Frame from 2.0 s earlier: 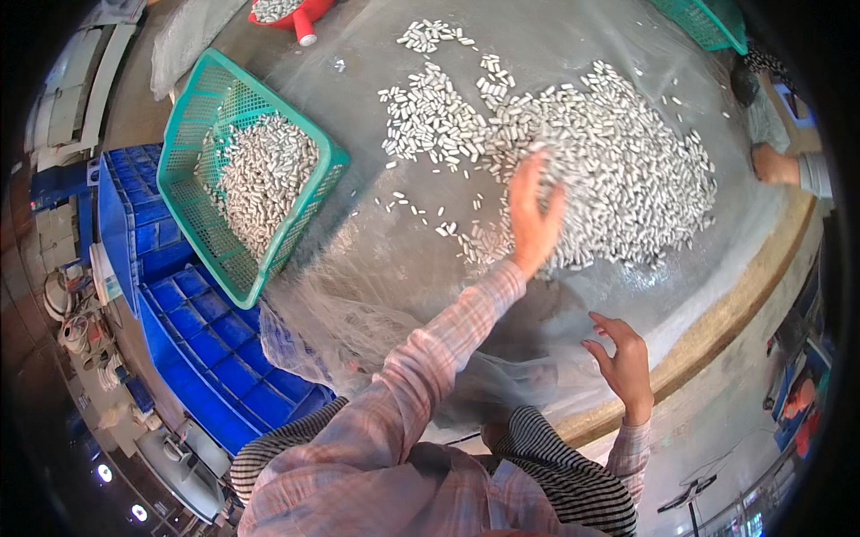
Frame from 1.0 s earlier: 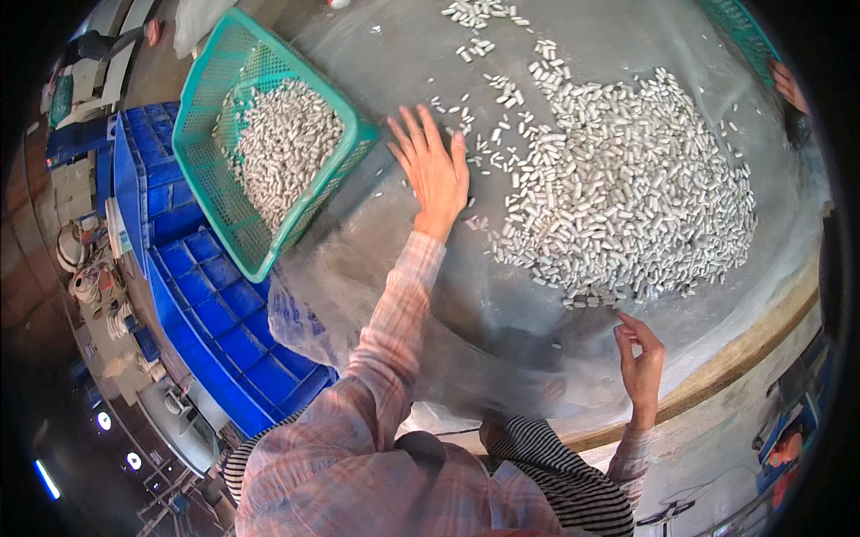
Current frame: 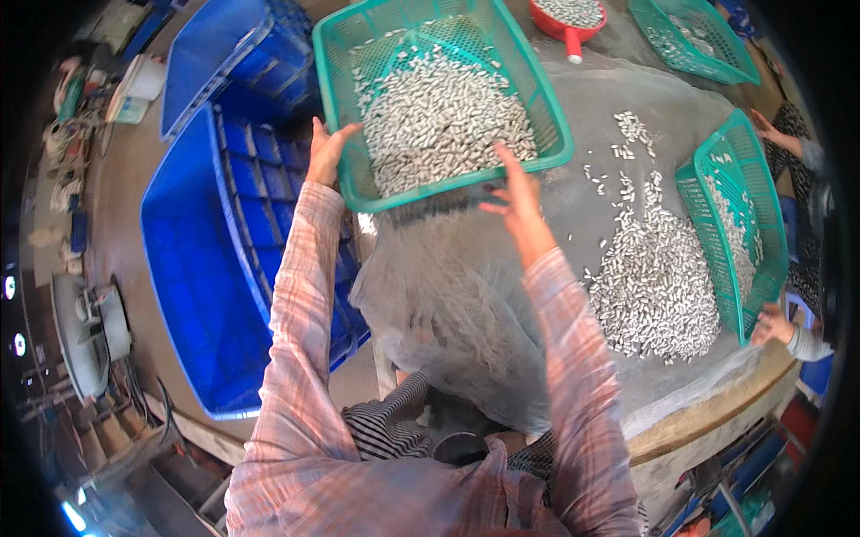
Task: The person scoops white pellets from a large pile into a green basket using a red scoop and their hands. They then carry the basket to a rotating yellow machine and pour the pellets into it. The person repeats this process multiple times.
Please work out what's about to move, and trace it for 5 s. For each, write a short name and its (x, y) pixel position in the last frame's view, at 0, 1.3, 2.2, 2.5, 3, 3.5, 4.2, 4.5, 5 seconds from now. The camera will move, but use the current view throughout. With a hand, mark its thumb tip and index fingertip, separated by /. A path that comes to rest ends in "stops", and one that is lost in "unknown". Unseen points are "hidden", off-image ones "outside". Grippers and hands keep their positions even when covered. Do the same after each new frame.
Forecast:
green plastic basket: (441, 107) (514, 232) (516, 220) (511, 217) (576, 262) (585, 264) (617, 280) (571, 264) (567, 269)
left hand: (357, 126)/(320, 120) (421, 263)/(402, 210) (509, 279)/(527, 238) (563, 240)/(589, 219) (514, 151)/(503, 117) (550, 363)/(587, 335) (510, 311)/(560, 297) (607, 228)/(611, 190) (551, 179)/(555, 150)
right hand: (497, 146)/(510, 158) (554, 365)/(562, 354) (587, 323)/(603, 320) (587, 324)/(596, 326) (623, 369)/(629, 344) (654, 364)/(651, 350) (677, 365)/(661, 356) (681, 354)/(675, 342) (671, 369)/(663, 349)

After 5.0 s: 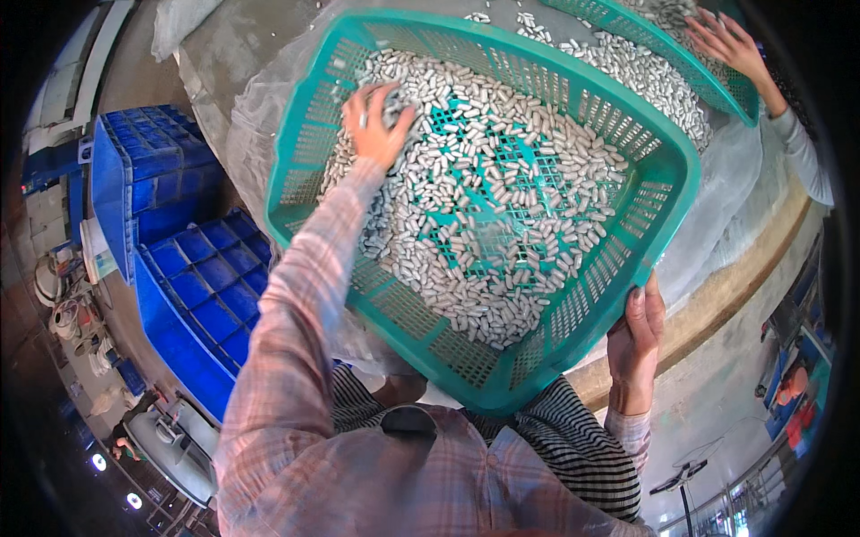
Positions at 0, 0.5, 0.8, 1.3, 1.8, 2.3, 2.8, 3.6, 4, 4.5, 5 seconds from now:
green plastic basket: (477, 199) (468, 200) (450, 190) (468, 208) (427, 176) (425, 180) (425, 178) (428, 178) (426, 184) (415, 184) (435, 210)
large blue plastic crate: (202, 302) (202, 302) (202, 302) (202, 302) (202, 302) (222, 351) (247, 359) (221, 327) (185, 300) (191, 258) (191, 258)
left hand: (415, 115)/(399, 85) (414, 246)/(440, 208) (390, 106)/(373, 82) (541, 243)/(560, 213) (258, 230)/(220, 198) (227, 328)/(190, 319) (297, 410)/(294, 409) (191, 277)/(180, 281) (209, 267)/(196, 256) (357, 174)/(338, 132) (473, 307)/(512, 276)
right hand: (640, 277)/(626, 248) (630, 278)/(613, 262) (626, 287)/(613, 261) (645, 293)/(628, 273) (581, 278)/(575, 263) (590, 268)/(571, 260) (593, 266)/(567, 260) (583, 264)/(559, 262) (591, 272)/(564, 262) (579, 276)/(563, 262) (545, 301)/(595, 280)

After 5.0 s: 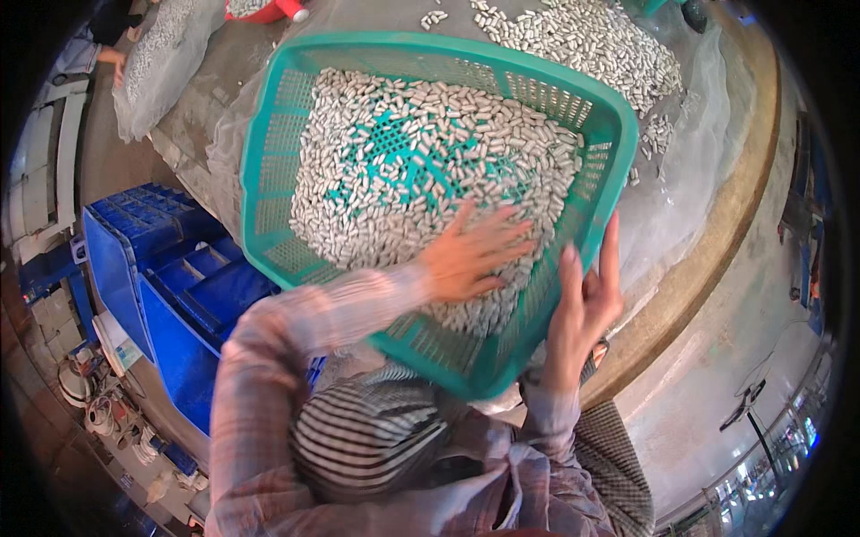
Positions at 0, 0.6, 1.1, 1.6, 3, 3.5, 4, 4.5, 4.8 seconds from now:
green plastic basket: (437, 195) (452, 188) (447, 195) (440, 192) (433, 191) (428, 207) (440, 212) (446, 220) (446, 211)
left hand: (502, 286)/(530, 243) (513, 278)/(538, 250) (535, 275)/(562, 224) (475, 146)/(459, 92) (254, 199)/(237, 178) (491, 149)/(468, 93) (423, 180)/(417, 132) (397, 203)/(409, 162) (449, 200)/(435, 142)
right hand: (571, 248)/(610, 214) (584, 228)/(631, 192) (590, 227)/(628, 193) (596, 229)/(629, 199) (623, 221)/(637, 199) (588, 214)/(611, 183) (592, 220)/(614, 188) (612, 211)/(634, 180) (626, 174)/(644, 146)

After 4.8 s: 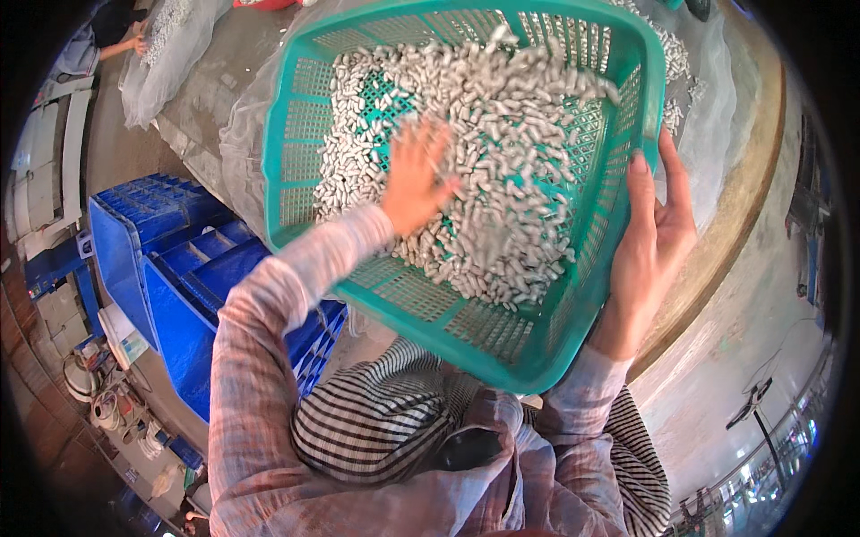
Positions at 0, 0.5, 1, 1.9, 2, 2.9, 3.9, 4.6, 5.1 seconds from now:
green plastic basket: (461, 179) (451, 179) (446, 173) (447, 174) (441, 174) (485, 156) (451, 169) (433, 145) (415, 154)
left hand: (461, 179)/(447, 122) (393, 142)/(390, 106) (520, 262)/(541, 232) (422, 136)/(406, 96) (470, 102)/(443, 74) (464, 173)/(471, 127) (533, 253)/(561, 209) (276, 208)/(273, 170) (283, 257)/(272, 177)
right hand: (637, 138)/(651, 116) (625, 175)/(634, 147) (625, 167)/(643, 139) (618, 185)/(637, 157) (615, 185)/(634, 157) (617, 183)/(647, 148) (620, 164)/(641, 138) (622, 154)/(638, 124) (313, 153)/(318, 89)

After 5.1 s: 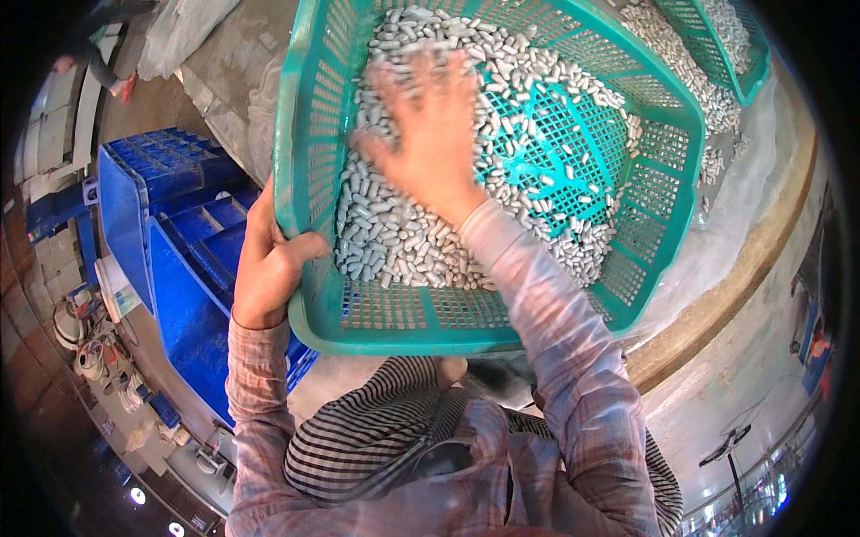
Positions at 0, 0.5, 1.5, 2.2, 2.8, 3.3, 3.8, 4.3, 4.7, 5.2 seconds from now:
green plastic basket: (484, 161) (467, 147) (481, 158) (486, 153) (489, 154) (513, 161) (496, 158) (523, 154) (535, 158) (544, 162)
left hand: (320, 251)/(316, 157) (321, 249)/(314, 151) (309, 249)/(309, 168) (308, 238)/(309, 158) (307, 235)/(309, 151) (312, 149)/(299, 96) (304, 142)/(275, 107) (451, 158)/(432, 103) (516, 268)/(564, 234) (598, 224)/(628, 178)
right hand: (361, 135)/(380, 67) (444, 98)/(473, 46) (532, 229)/(535, 182) (517, 162)/(539, 114) (511, 150)/(523, 102) (641, 225)/(679, 217) (646, 239)/(643, 244) (680, 229)/(699, 203) (677, 232)/(716, 198) (684, 236)/(708, 216)

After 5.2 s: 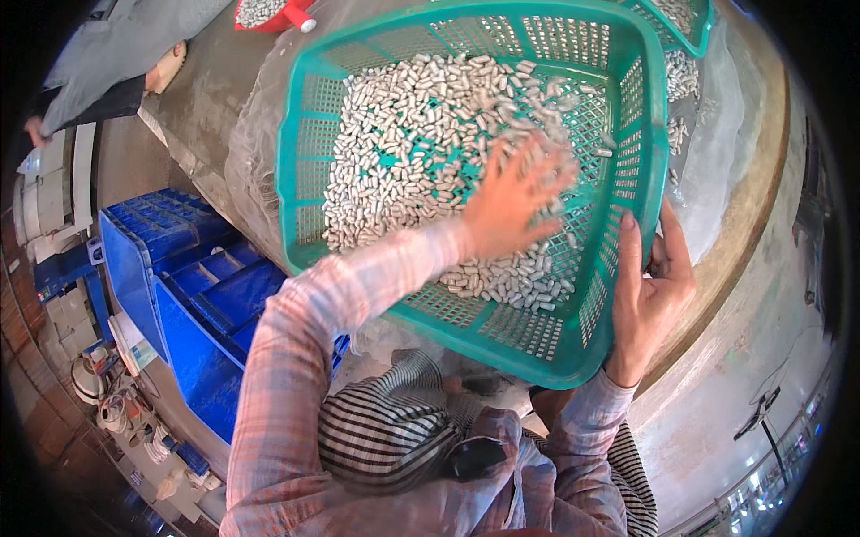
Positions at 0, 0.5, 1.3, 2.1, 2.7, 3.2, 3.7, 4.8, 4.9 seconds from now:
green plastic basket: (474, 181) (472, 187) (473, 184) (483, 186) (494, 194) (475, 192) (462, 182) (461, 191) (459, 189)
left hand: (557, 227)/(577, 174) (479, 90)/(460, 65) (570, 293)/(604, 247) (528, 285)/(565, 260) (480, 264)/(510, 224) (516, 130)/(506, 107) (307, 195)/(287, 167) (380, 193)/(384, 154) (384, 171)/(380, 134)
right hand: (631, 223)/(659, 195) (642, 226)/(652, 192) (650, 231)/(651, 206) (637, 242)/(652, 212) (631, 248)/(649, 215) (627, 248)/(638, 221) (639, 229)/(638, 212) (628, 229)/(640, 200) (627, 229)/(638, 199)

